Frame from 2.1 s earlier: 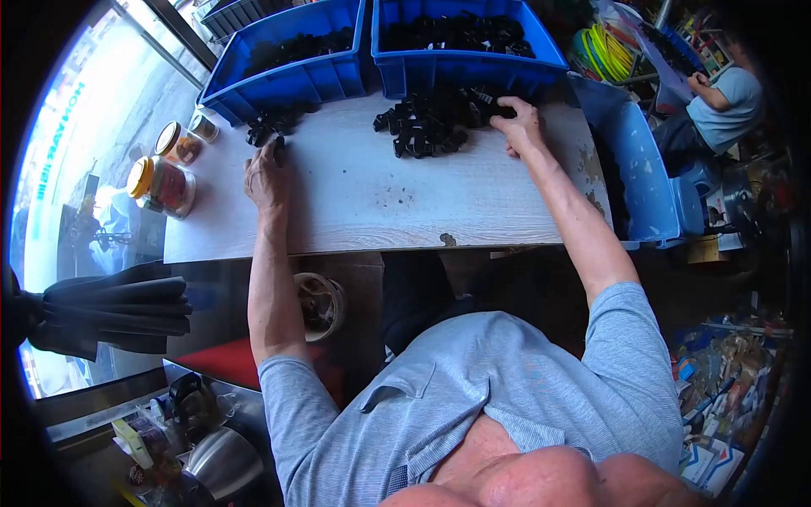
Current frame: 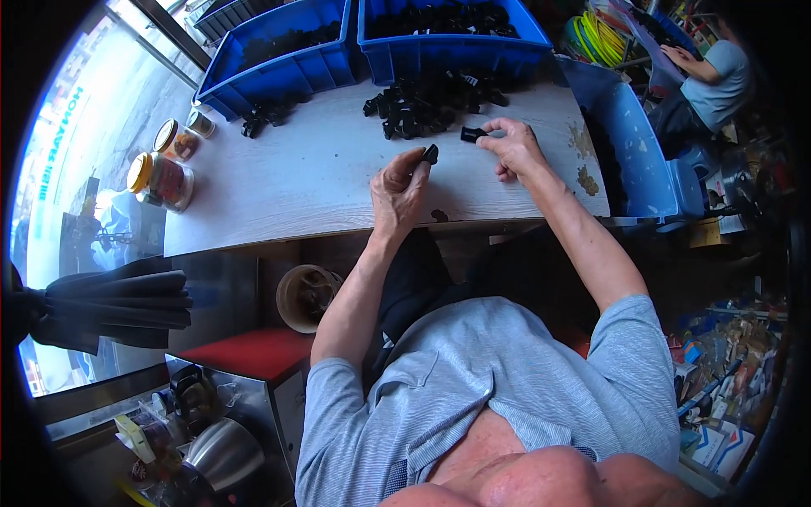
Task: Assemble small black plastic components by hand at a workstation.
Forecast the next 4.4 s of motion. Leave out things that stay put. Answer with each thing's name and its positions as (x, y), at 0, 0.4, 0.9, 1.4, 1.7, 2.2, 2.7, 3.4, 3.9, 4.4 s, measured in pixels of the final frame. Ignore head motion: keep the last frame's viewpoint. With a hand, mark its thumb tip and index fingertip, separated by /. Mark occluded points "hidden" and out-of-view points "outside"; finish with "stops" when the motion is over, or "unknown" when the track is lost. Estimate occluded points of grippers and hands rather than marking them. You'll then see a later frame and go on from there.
black plastic housing: (473, 134) (460, 147) (476, 144) (473, 153) (474, 144) hidden hidden hidden hidden hidden
small black plastic insert: hidden hidden hidden hidden hidden hidden (287, 129) (387, 139) (434, 133) hidden
black plastic housing: hidden hidden hidden hidden hidden hidden hidden (475, 117) (449, 141) (444, 151)
left hand: (425, 164)/(425, 150) (430, 159)/(431, 141) (459, 155)/(473, 139) (439, 161)/(451, 137) (263, 123)/(259, 122) (271, 137)/(267, 141) (288, 135)/(288, 121) (384, 144)/(383, 131) (431, 140)/(430, 126) (423, 170)/(439, 144)
right hand: (479, 141)/(485, 131) (469, 149)/(472, 140) (475, 156)/(469, 144) (475, 159)/(473, 149) (477, 152)/(482, 142) (543, 116)/(547, 116) (505, 107)/(510, 108) (474, 123)/(476, 126) (442, 148)/(447, 147) (443, 164)/(435, 145)

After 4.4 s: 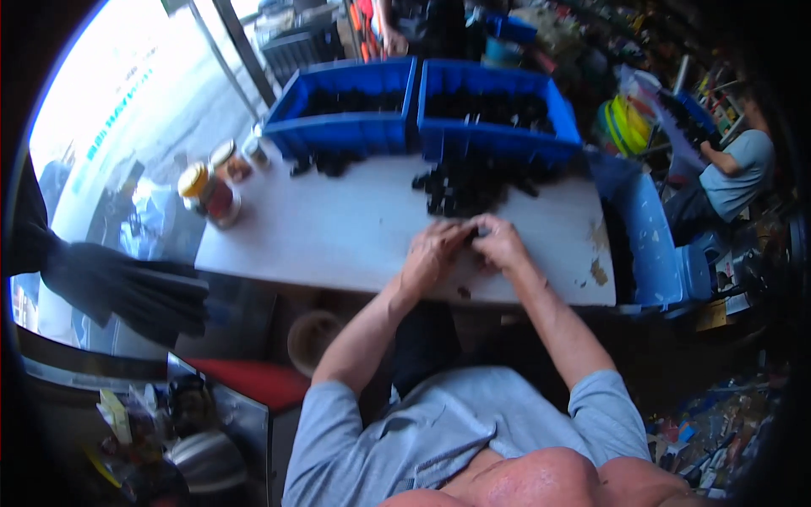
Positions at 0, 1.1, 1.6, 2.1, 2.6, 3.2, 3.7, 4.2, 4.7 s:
small black plastic insert: hidden hidden hidden hidden hidden (354, 202) (396, 221) stops
black plastic housing: hidden (529, 186) (529, 186) (529, 186) (529, 186) (529, 186) (530, 188) (523, 197) (504, 237)
left hand: (457, 246)/(475, 225) (460, 239)/(475, 226) (461, 247)/(473, 229) (307, 165)/(306, 153) (327, 177)/(325, 172) (354, 207)/(358, 189) (387, 231)/(390, 218) (420, 243)/(423, 222) (495, 236)/(498, 227)
right hand: (474, 243)/(469, 224) (474, 239)/(472, 225) (475, 241)/(473, 227) (471, 240)/(477, 227) (470, 238)/(477, 228) (568, 207)/(573, 205) (538, 194)/(549, 185) (527, 200)/(534, 201) (507, 227)/(508, 235)

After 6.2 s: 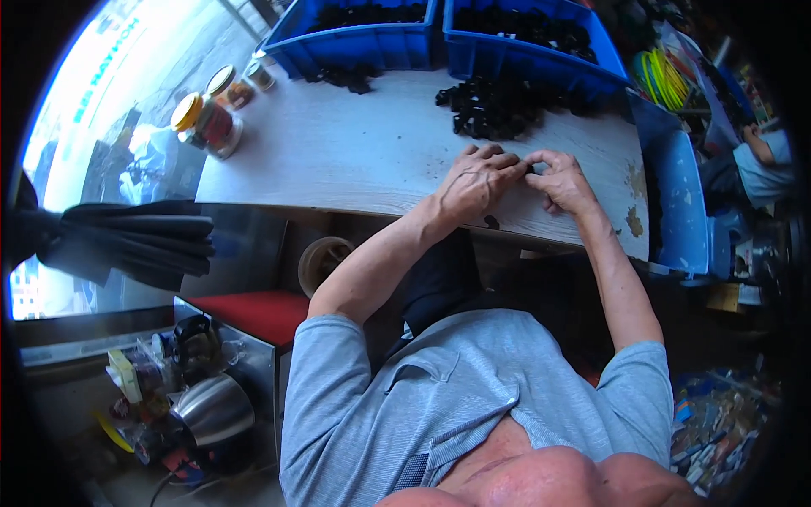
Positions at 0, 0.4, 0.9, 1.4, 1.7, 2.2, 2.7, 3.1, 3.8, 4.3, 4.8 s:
black plastic housing: (530, 167) (548, 155) hidden hidden hidden hidden hidden hidden hidden hidden hidden
small black plastic insert: hidden hidden (374, 94) (387, 103) (404, 106) (462, 134) hidden hidden hidden hidden hidden
black plastic housing: hidden hidden hidden (588, 116) (583, 117) (562, 137) (548, 156) (549, 161) (550, 160) (543, 153) (537, 154)
left hand: (507, 180)/(527, 164) (378, 100)/(384, 79) (370, 98)/(373, 87) (383, 105)/(380, 101) (399, 116)/(400, 104) (455, 142)/(462, 127) (524, 159)/(539, 149) (523, 165)/(542, 153) (528, 171)/(544, 153) (316, 85)/(320, 64) (321, 87)/(319, 78)
right hand: (531, 177)/(526, 164) (552, 162)/(556, 157) (602, 134)/(612, 126) (577, 119)/(588, 109) (572, 120)/(583, 113) (562, 145)/(570, 141) (544, 165)/(541, 152) (548, 172)/(540, 158) (544, 168)/(542, 157) (541, 165)/(547, 154) (534, 164)/(543, 156)

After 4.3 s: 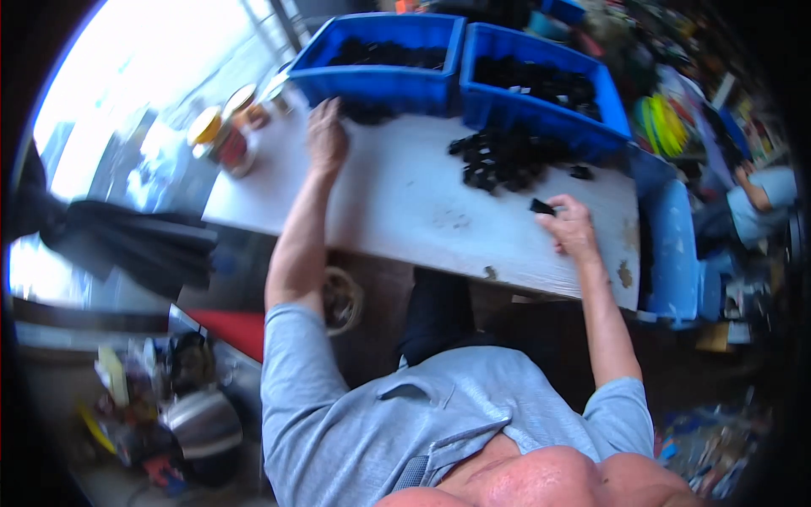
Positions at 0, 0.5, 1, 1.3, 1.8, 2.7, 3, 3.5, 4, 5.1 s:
black plastic housing: (542, 207) (537, 208) (540, 205) (542, 205) (555, 191) hidden hidden hidden hidden hidden
small black plastic insert: hidden hidden (332, 139) (349, 143) (383, 164) (443, 194) (446, 182) (507, 197) hidden hidden
black plastic housing: (580, 172) (580, 172) (580, 172) (580, 172) (580, 172) (576, 172) (566, 183) (518, 206) (508, 212) hidden
left hand: (335, 120)/(340, 100) (339, 122)/(338, 113) (341, 135)/(337, 131) (349, 144)/(341, 140) (382, 173)/(382, 164) (434, 205)/(440, 191) (443, 191)/(442, 176) (499, 204)/(503, 191) (484, 225)/(509, 202) (362, 136)/(357, 133)
right hand: (539, 218)/(546, 207) (533, 217)/(542, 209) (536, 214)/(545, 206) (537, 213)/(546, 205) (557, 199)/(563, 197) (570, 179)/(577, 167) (559, 187)/(563, 183) (505, 214)/(508, 201) (504, 220)/(501, 207) (604, 195)/(607, 197)

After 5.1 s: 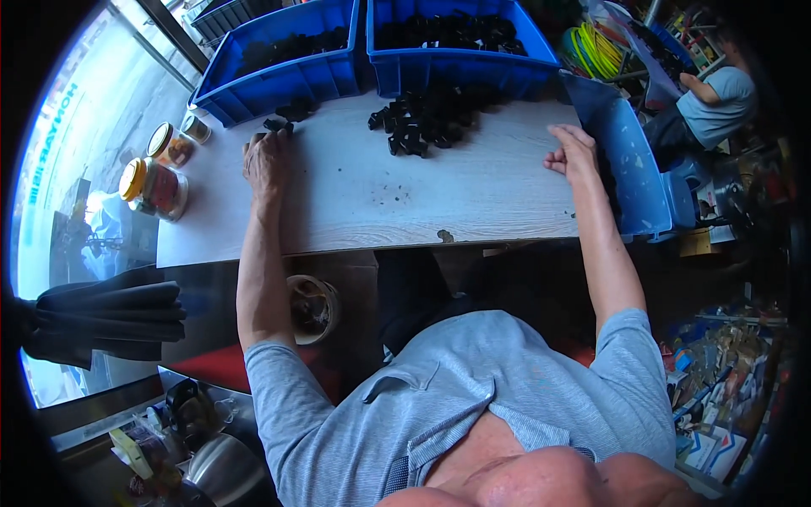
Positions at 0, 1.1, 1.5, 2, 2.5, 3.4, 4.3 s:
small black plastic insert: (264, 137) (307, 133) (389, 151) (412, 160) (454, 162) hidden hidden
black plastic housing: hidden (487, 134) (480, 139) (481, 137) (467, 162) (472, 161) hidden
small black plastic insert: (276, 124) (276, 124) (276, 124) (276, 124) (276, 124) (276, 124) (294, 123)
left hand: (286, 134)/(280, 132) (301, 137)/(296, 129) (384, 161)/(383, 147) (408, 171)/(405, 155) (450, 163)/(457, 148) (343, 149)/(361, 121) (294, 141)/(299, 118)
right hand: (551, 128)/(554, 129) (498, 139)/(505, 135) (479, 154)/(483, 153) (479, 151)/(481, 127) (473, 175)/(468, 160) (477, 173)/(480, 163) (499, 106)/(508, 92)

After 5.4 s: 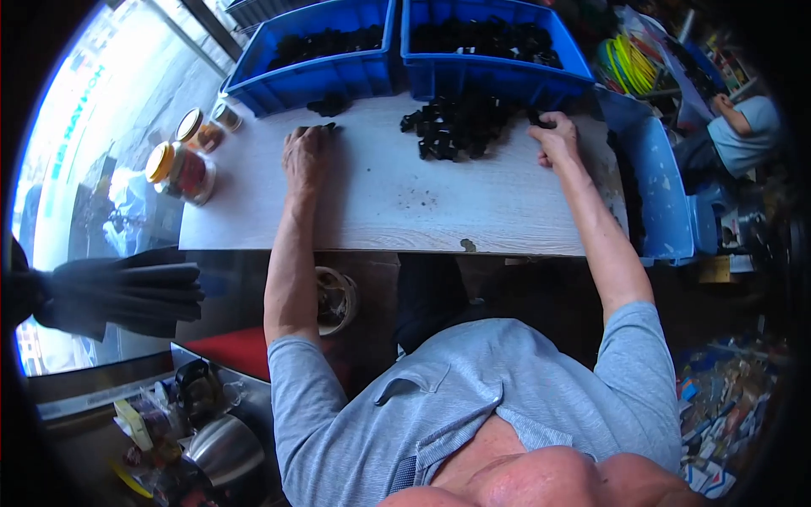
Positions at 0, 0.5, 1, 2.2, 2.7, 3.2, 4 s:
small black plastic insert: (328, 128) (336, 126) (347, 131) hidden hidden hidden hidden
black plastic housing: (541, 120) (537, 126) (531, 143) (508, 180) (503, 182) (594, 147) hidden
small black plastic insert: hidden hidden hidden hidden hidden (333, 108) (375, 135)
left hand: (328, 131)/(323, 128) (329, 132)/(326, 125) (340, 143)/(339, 127) (485, 190)/(503, 174) (479, 196)/(494, 174) (340, 121)/(340, 104) (375, 139)/(369, 132)
right hand: (530, 128)/(540, 118) (532, 131)/(539, 125) (532, 153)/(537, 145) (507, 192)/(499, 176) (503, 192)/(501, 179) (592, 141)/(595, 142) (516, 107)/(518, 112)

